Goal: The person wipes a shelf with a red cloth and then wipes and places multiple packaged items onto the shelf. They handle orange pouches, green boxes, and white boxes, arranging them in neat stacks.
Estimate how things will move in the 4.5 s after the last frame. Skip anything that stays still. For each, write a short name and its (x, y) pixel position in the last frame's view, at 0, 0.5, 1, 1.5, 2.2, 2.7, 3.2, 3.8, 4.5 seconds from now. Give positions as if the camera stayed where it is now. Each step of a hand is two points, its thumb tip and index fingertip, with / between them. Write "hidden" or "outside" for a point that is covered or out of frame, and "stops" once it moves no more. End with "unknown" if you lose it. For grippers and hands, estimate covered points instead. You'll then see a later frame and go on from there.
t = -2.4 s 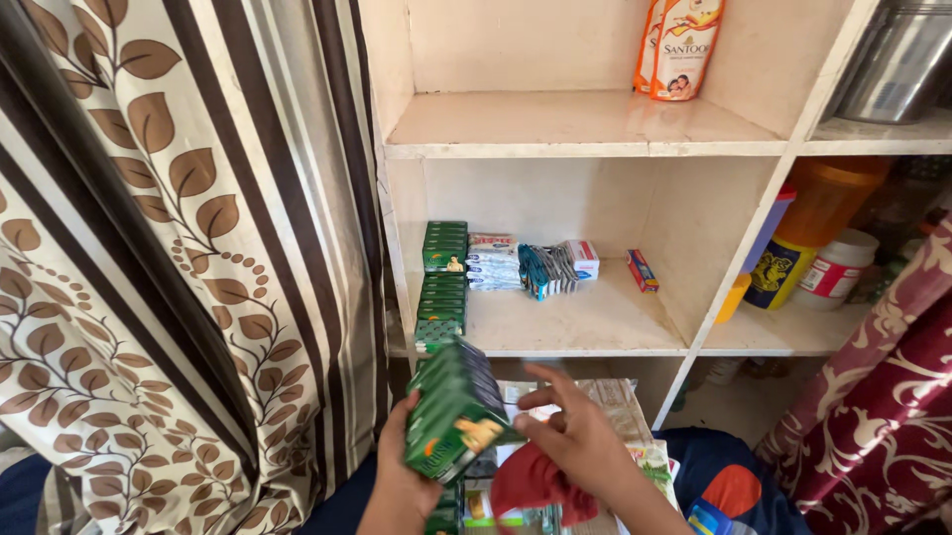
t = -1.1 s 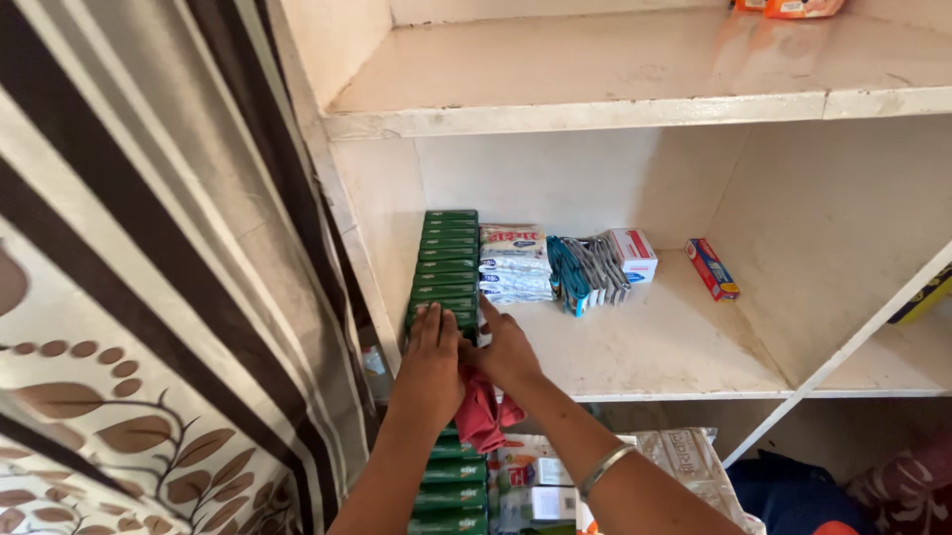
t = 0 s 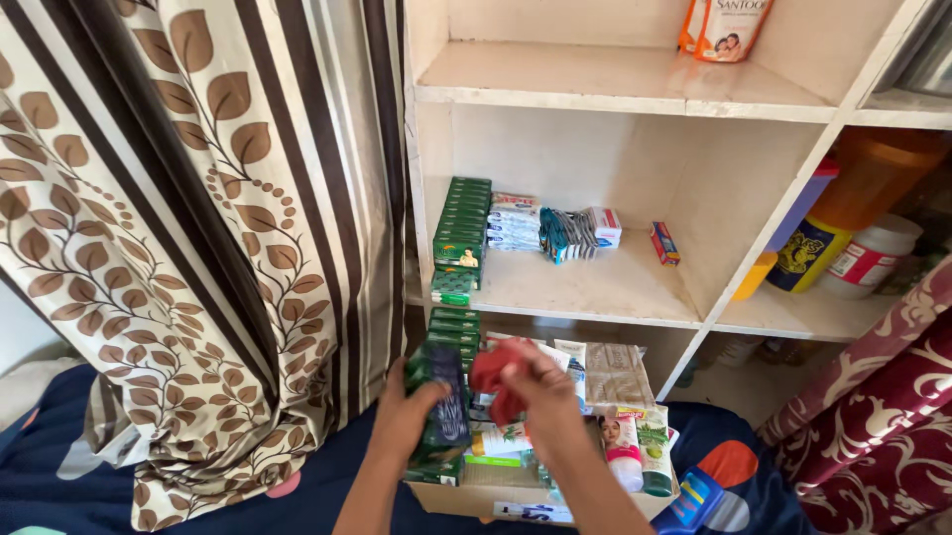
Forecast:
red cloth: (501, 377) (499, 372) (505, 374) (525, 359) (457, 346) (467, 372) (438, 336) (447, 312) (527, 383)
green soap multipack: (440, 395) (458, 409) (460, 403) (483, 418) (459, 435) (415, 415) (389, 380) (460, 429) (445, 366)
left hand: (443, 385)/(405, 356) (433, 389)/(459, 375) (422, 390)/(456, 371) (447, 371)/(463, 372) (385, 403)/(455, 374) (329, 409)/(419, 371) (344, 387)/(397, 340) (476, 412)/(453, 347) (470, 369)/(406, 298)
right hand: (504, 375)/(499, 353) (496, 394)/(495, 376) (508, 392)/(505, 370) (513, 362)/(519, 335) (471, 351)/(460, 320) (469, 394)/(456, 348) (445, 429)/(449, 371) (472, 343)/(447, 320) (563, 321)/(542, 323)

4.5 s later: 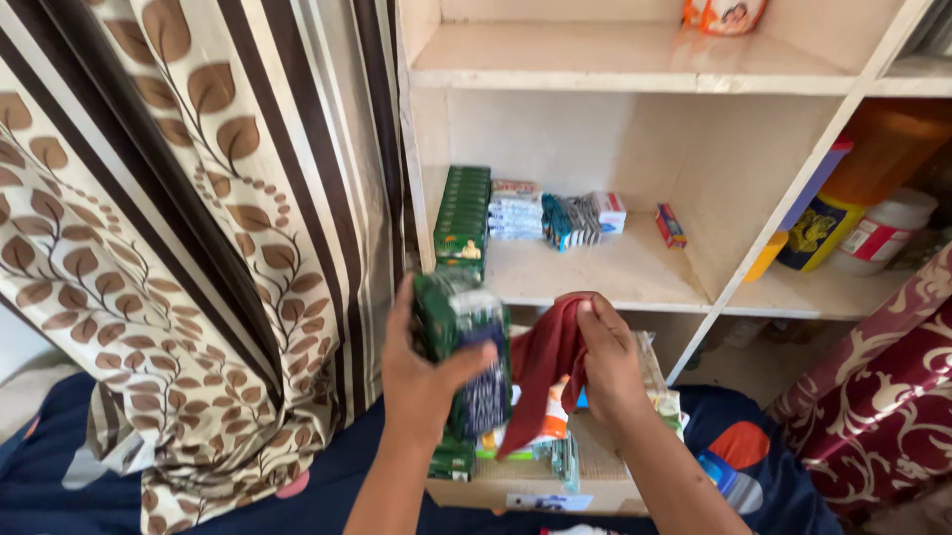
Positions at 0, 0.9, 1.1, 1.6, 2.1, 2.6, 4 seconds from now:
red cloth: (544, 367) (517, 269) (503, 223) (500, 235) (499, 243) (495, 253) (545, 299)
green soap multipack: (464, 354) (499, 176) (476, 137) (474, 144) (471, 137) (474, 152) (474, 152)
green soap multipack: (461, 318) (461, 318) (461, 318) (461, 318) (461, 318) (461, 318) (501, 350)
left hand: (489, 356)/(418, 280) (476, 218)/(474, 190) (473, 178)/(480, 147) (483, 190)/(466, 157) (491, 191)/(474, 165) (467, 221)/(474, 208) (479, 385)/(480, 344)
right hand: (583, 303)/(560, 305) (533, 198)/(515, 202) (505, 159)/(493, 161) (494, 177)/(494, 155) (488, 170)/(491, 146) (495, 215)/(500, 224) (536, 329)/(530, 310)

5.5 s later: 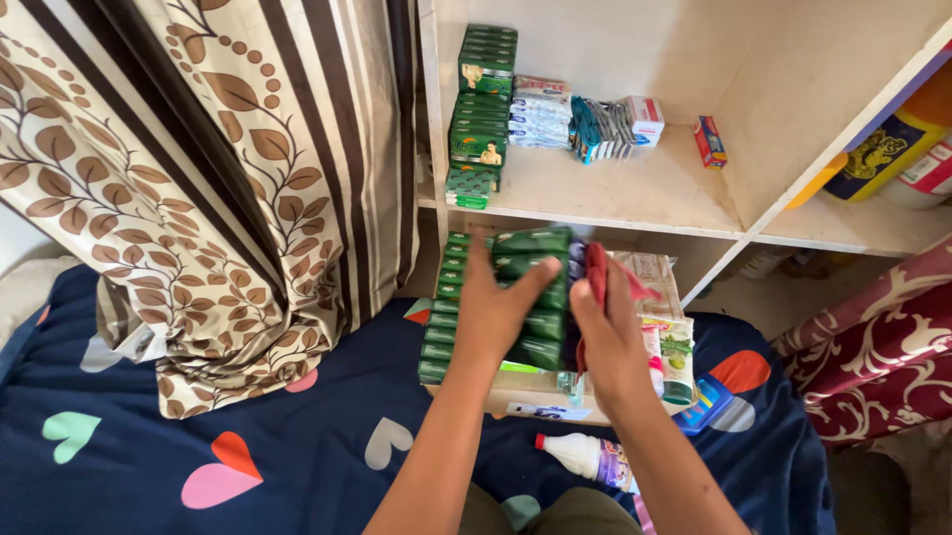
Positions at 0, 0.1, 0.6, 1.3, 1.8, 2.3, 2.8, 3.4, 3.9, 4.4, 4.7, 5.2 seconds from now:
red cloth: (602, 279) (585, 283) (554, 251) (572, 245) (564, 280) (575, 190) (590, 209) (596, 303) (549, 255) (576, 316) (581, 327) (524, 263)
green soap multipack: (535, 297) (535, 298) (505, 291) (516, 305) (508, 297) (546, 293) (557, 312) (538, 286) (497, 274) (500, 230) (547, 233) (531, 141)
left hand: (553, 266)/(477, 229) (546, 256)/(477, 227) (476, 257)/(526, 236) (464, 282)/(498, 269) (469, 277)/(458, 240) (485, 268)/(544, 258) (528, 290)/(549, 259) (477, 246)/(477, 225) (472, 270)/(497, 253) (505, 238)/(429, 201) (537, 266)/(520, 207) (510, 173)/(526, 147)
right hand: (576, 286)/(585, 251) (564, 300)/(582, 247) (552, 312)/(549, 250) (568, 283)/(548, 244) (569, 295)/(555, 253) (586, 245)/(571, 203) (594, 250)/(585, 206) (595, 259)/(567, 240) (565, 278)/(545, 255) (595, 252)/(593, 238) (606, 226)/(575, 236) (547, 194)/(566, 167)

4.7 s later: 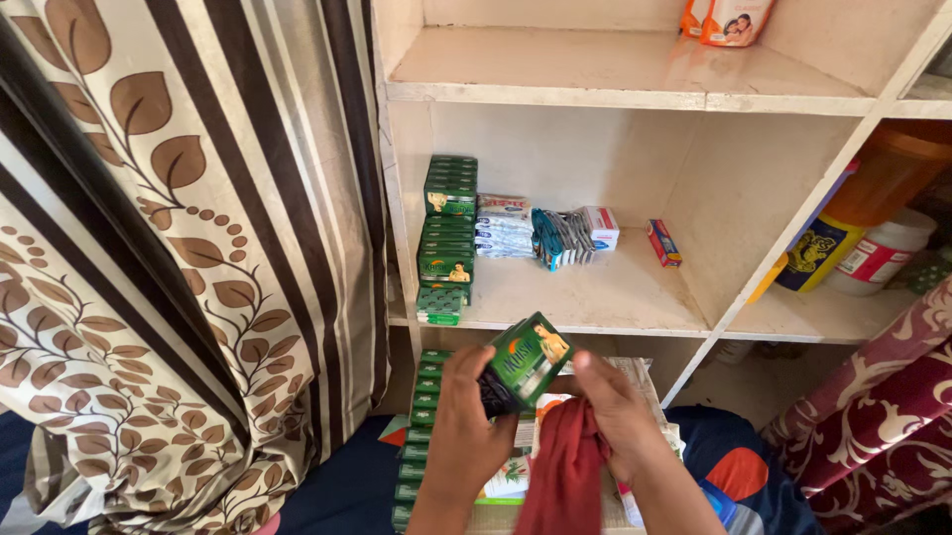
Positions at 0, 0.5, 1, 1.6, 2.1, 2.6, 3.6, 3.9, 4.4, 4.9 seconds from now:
red cloth: (565, 464) (500, 391) (462, 325) (470, 333) (471, 336) (466, 384) (490, 417) (539, 377) (594, 400) (564, 370)
green soap multipack: (521, 364) (497, 269) (444, 225) stops
green soap multipack: (409, 490) hidden hidden hidden hidden (431, 487) (440, 449) (499, 491) (527, 427) (524, 454)
left hand: (513, 402)/(490, 348) (479, 305)/(492, 283) (424, 264)/(429, 219) (438, 288)/(440, 248) (458, 423)/(423, 389) (463, 449)/(397, 382) (419, 399)/(456, 374) (476, 437)/(498, 398) (502, 403)/(473, 358) (528, 446)/(509, 387)
right hand: (578, 355)/(549, 360) (517, 319)/(533, 290) (453, 263)/(472, 250) (460, 262)/(485, 249) (485, 312)/(486, 305) (491, 397)/(488, 372) (492, 452)/(485, 383) (539, 387)/(516, 365) (593, 414)/(560, 397) (581, 403)/(542, 384)

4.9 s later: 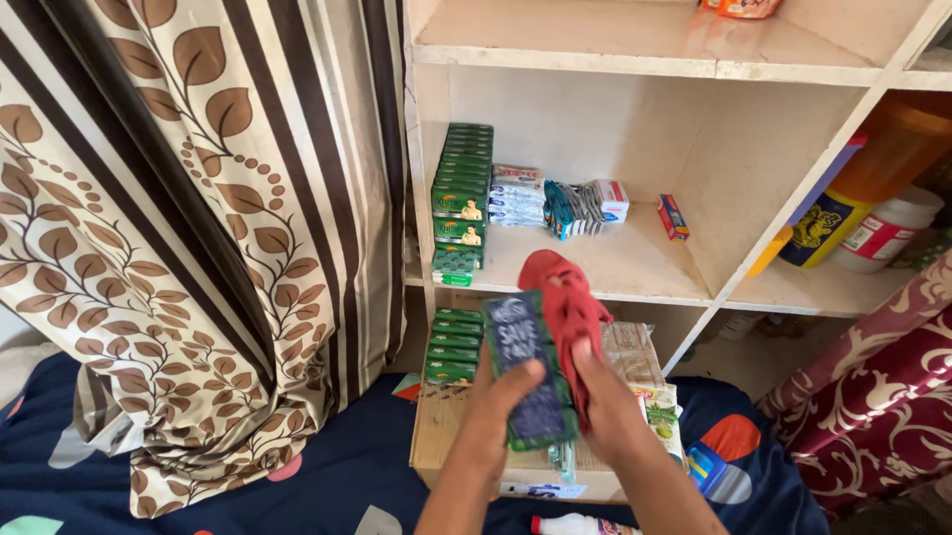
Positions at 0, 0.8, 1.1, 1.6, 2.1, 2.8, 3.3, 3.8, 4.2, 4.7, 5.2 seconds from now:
red cloth: (567, 309) (563, 280) (537, 332) (564, 323) (515, 319) (544, 332) (514, 330) (512, 330) (471, 340) (464, 327) (515, 353)
green soap multipack: (530, 370) (539, 371) (481, 344) (537, 394) (518, 407) (499, 406) (478, 404) (474, 384) (436, 329) (445, 339) (453, 348)
left hand: (534, 367)/(516, 325) (537, 369)/(515, 311) (484, 338)/(445, 293) (556, 413)/(504, 304) (556, 405)/(487, 310) (496, 414)/(459, 321) (405, 374)/(460, 349) (422, 369)/(468, 329) (424, 344)/(471, 298) (437, 365)/(462, 323) (403, 344)/(444, 314)
right hand: (582, 336)/(546, 323) (574, 298)/(531, 294) (553, 351)/(532, 331) (579, 326)/(534, 303) (530, 401)/(506, 351) (545, 322)/(514, 326) (524, 349)/(500, 336) (499, 360)/(501, 328) (479, 420)/(463, 358) (453, 373)/(455, 316) (502, 403)/(532, 324)

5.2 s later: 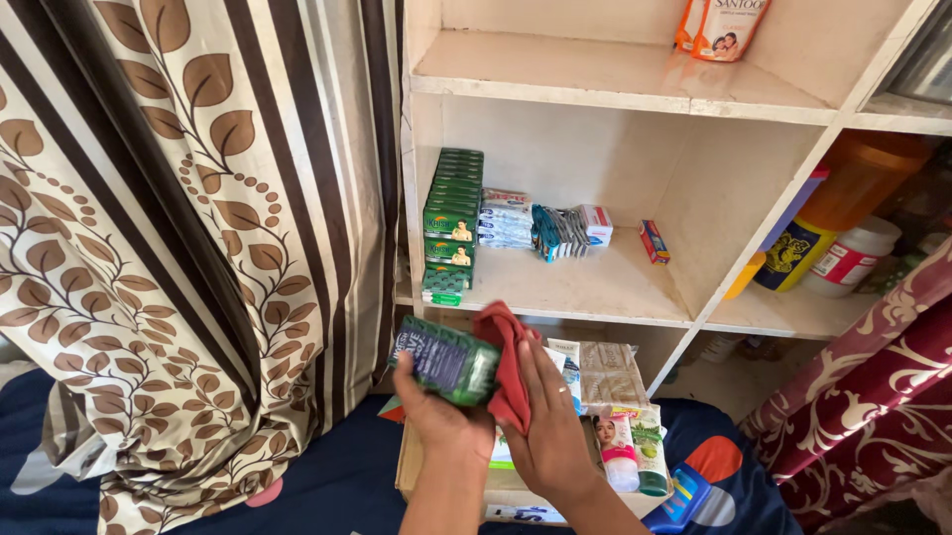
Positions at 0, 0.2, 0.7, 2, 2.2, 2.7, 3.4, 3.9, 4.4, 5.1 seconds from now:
red cloth: (507, 364) (509, 353) (531, 330) (556, 372) (557, 307) (472, 178) (460, 160) (484, 181) (519, 297) (506, 340)
green soap multipack: (446, 361) (459, 357) (504, 397) (509, 324) (519, 246) (461, 142) (446, 138) stops
green soap multipack: (441, 339) (441, 339) (441, 339) (441, 339) (441, 339) (441, 339) (441, 339) (441, 339) (441, 339) (389, 305)
left hand: (399, 356)/(438, 328) (440, 350)/(474, 325) (442, 375)/(484, 344) (523, 367)/(500, 307) (519, 303)/(499, 240) (466, 216)/(451, 167) (481, 201)/(462, 191) (484, 209)/(483, 192) (453, 352)/(431, 316) (430, 385)/(391, 367)
right hand: (494, 413)/(523, 337) (498, 392)/(520, 329) (542, 342)/(513, 337) (515, 375)/(551, 306) (519, 308)/(567, 253) (476, 188)/(467, 154) (462, 167)/(454, 141) (480, 181)/(478, 140) (511, 267)/(529, 268) (519, 328)/(517, 317)

